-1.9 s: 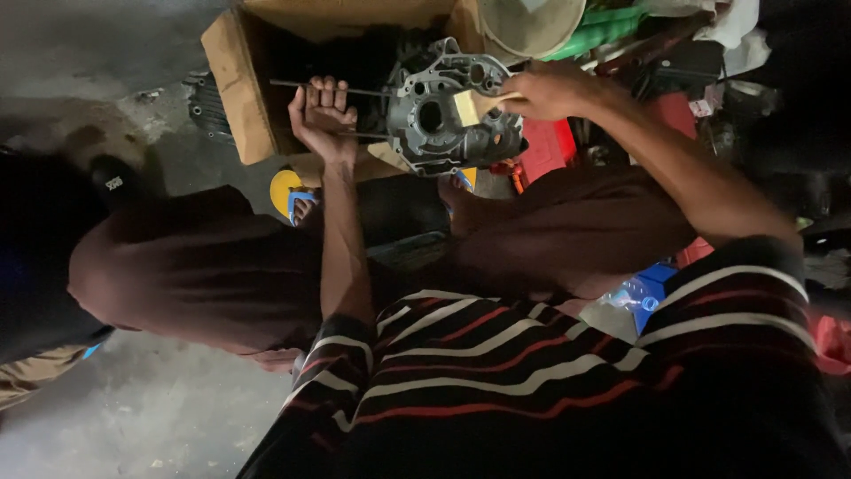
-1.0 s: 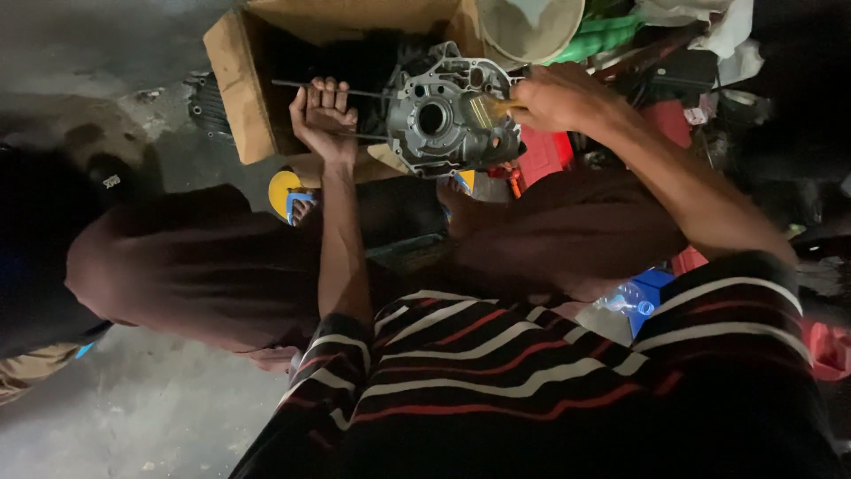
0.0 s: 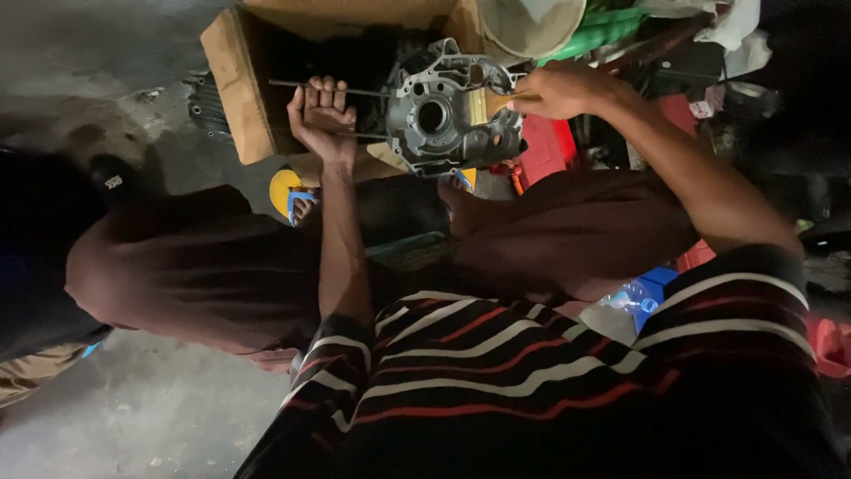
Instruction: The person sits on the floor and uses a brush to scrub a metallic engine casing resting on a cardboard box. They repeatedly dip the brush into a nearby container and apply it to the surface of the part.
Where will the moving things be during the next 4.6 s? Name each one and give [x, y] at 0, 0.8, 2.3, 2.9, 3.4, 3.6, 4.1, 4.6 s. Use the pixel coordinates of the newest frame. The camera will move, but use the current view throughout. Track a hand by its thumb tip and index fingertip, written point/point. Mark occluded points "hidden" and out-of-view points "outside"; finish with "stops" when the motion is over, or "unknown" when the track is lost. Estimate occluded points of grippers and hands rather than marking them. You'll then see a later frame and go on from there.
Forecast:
wooden-handled paintbrush: [497, 102] [484, 100] [538, 103] [490, 102] [524, 105] [496, 104] [491, 105] [506, 103]
right hand: [515, 109]/[537, 114] [505, 112]/[501, 105] [542, 108]/[575, 108] [512, 105]/[516, 105] [539, 114]/[563, 114] [513, 109]/[504, 102] [508, 110]/[498, 95] [523, 109]/[546, 116]

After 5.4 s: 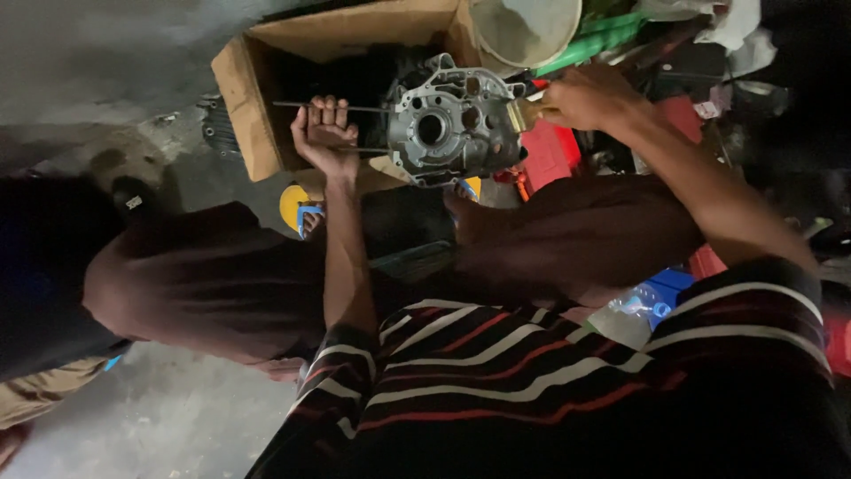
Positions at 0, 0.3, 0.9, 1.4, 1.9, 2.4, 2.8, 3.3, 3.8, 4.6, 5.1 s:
wooden-handled paintbrush: [532, 112] [513, 112] [524, 103] [508, 89] [515, 91] [514, 89] [512, 86] [524, 91] [517, 100] [521, 106] [526, 123]
right hand: [543, 118]/[566, 121] [534, 117]/[544, 120] [538, 106]/[551, 105] [525, 98]/[525, 89] [526, 98]/[551, 103] [526, 96]/[546, 96] [524, 95]/[550, 101] [533, 102]/[562, 105] [526, 105]/[544, 105] [531, 111]/[558, 120] [541, 127]/[553, 130]

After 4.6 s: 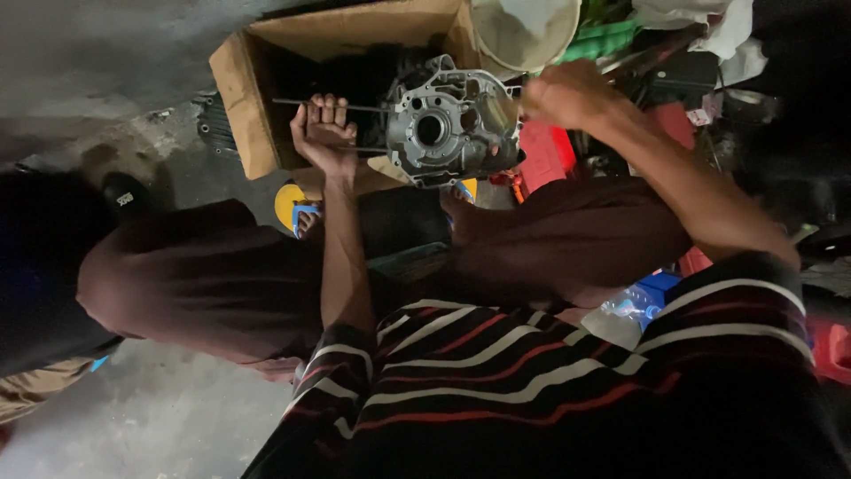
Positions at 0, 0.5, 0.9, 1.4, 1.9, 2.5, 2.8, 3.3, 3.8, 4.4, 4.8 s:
wooden-handled paintbrush: [519, 106] [522, 124] [520, 127] [508, 143] [504, 109] [483, 110] [474, 115] [447, 99] [425, 120] [426, 134] [438, 132]
right hand: [529, 111]/[555, 121] [538, 127]/[549, 131] [527, 136]/[547, 132] [536, 136]/[544, 145] [525, 111]/[537, 126] [508, 110]/[523, 125] [494, 109]/[507, 118] [475, 101]/[489, 114] [457, 121]/[472, 129] [443, 135]/[467, 136] [465, 129]/[473, 132]

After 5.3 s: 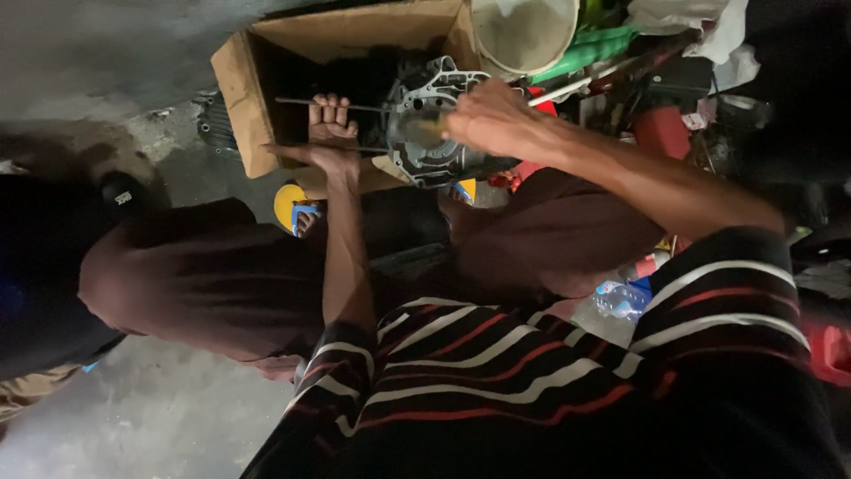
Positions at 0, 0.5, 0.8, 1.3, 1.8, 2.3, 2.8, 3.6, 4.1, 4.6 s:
wooden-handled paintbrush: [435, 128] [431, 123] [433, 120] [428, 153] [428, 150] [424, 144] [429, 156] [425, 154] [424, 141] [422, 159]
right hand: [464, 134]/[477, 141] [467, 125]/[474, 142] [463, 125]/[476, 140] [448, 152]/[469, 161] [458, 138]/[466, 153] [449, 141]/[455, 150] [448, 155]/[465, 161] [452, 148]/[463, 154] [452, 145]/[445, 142] [454, 161]/[453, 164]

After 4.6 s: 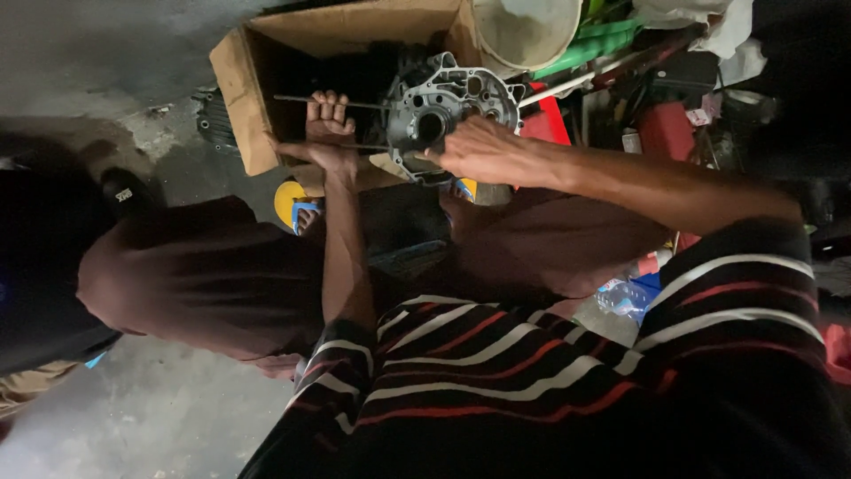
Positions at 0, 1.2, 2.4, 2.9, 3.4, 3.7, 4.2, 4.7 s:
wooden-handled paintbrush: [425, 157] [440, 127] [442, 144] [460, 103] [450, 103] [444, 105] [451, 124] [438, 157]
left hand: [268, 147]/[322, 99] [264, 141]/[320, 100] [267, 138]/[323, 94] [268, 142]/[322, 93] [288, 101]/[321, 98] [302, 89]/[316, 90] [316, 84]/[328, 82] [327, 83]/[331, 106]
right hand: [457, 160]/[456, 163] [476, 134]/[454, 121] [463, 141]/[445, 142] [454, 110]/[490, 135] [471, 106]/[485, 115] [476, 117]/[486, 127] [469, 137]/[484, 150] [441, 157]/[459, 162]

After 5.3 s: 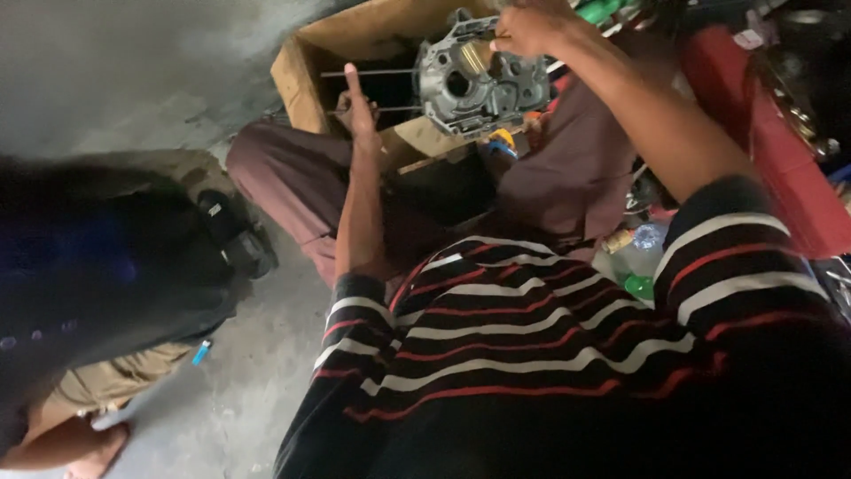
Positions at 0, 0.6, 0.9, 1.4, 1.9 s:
gray metal engine casing with long studs: [479, 79] [487, 83] [490, 87] [488, 95] [482, 82]
wooden-handled paintbrush: [487, 51] [469, 90] [522, 74] [531, 76] [495, 66]
left hand: [349, 72]/[356, 103] [356, 79]/[364, 109] [360, 78]/[368, 108] [351, 98]/[363, 125] [347, 86]/[364, 117]
right hand: [490, 44]/[519, 51] [473, 91]/[488, 105] [527, 64]/[552, 76] [542, 69]/[556, 83] [512, 65]/[514, 69]

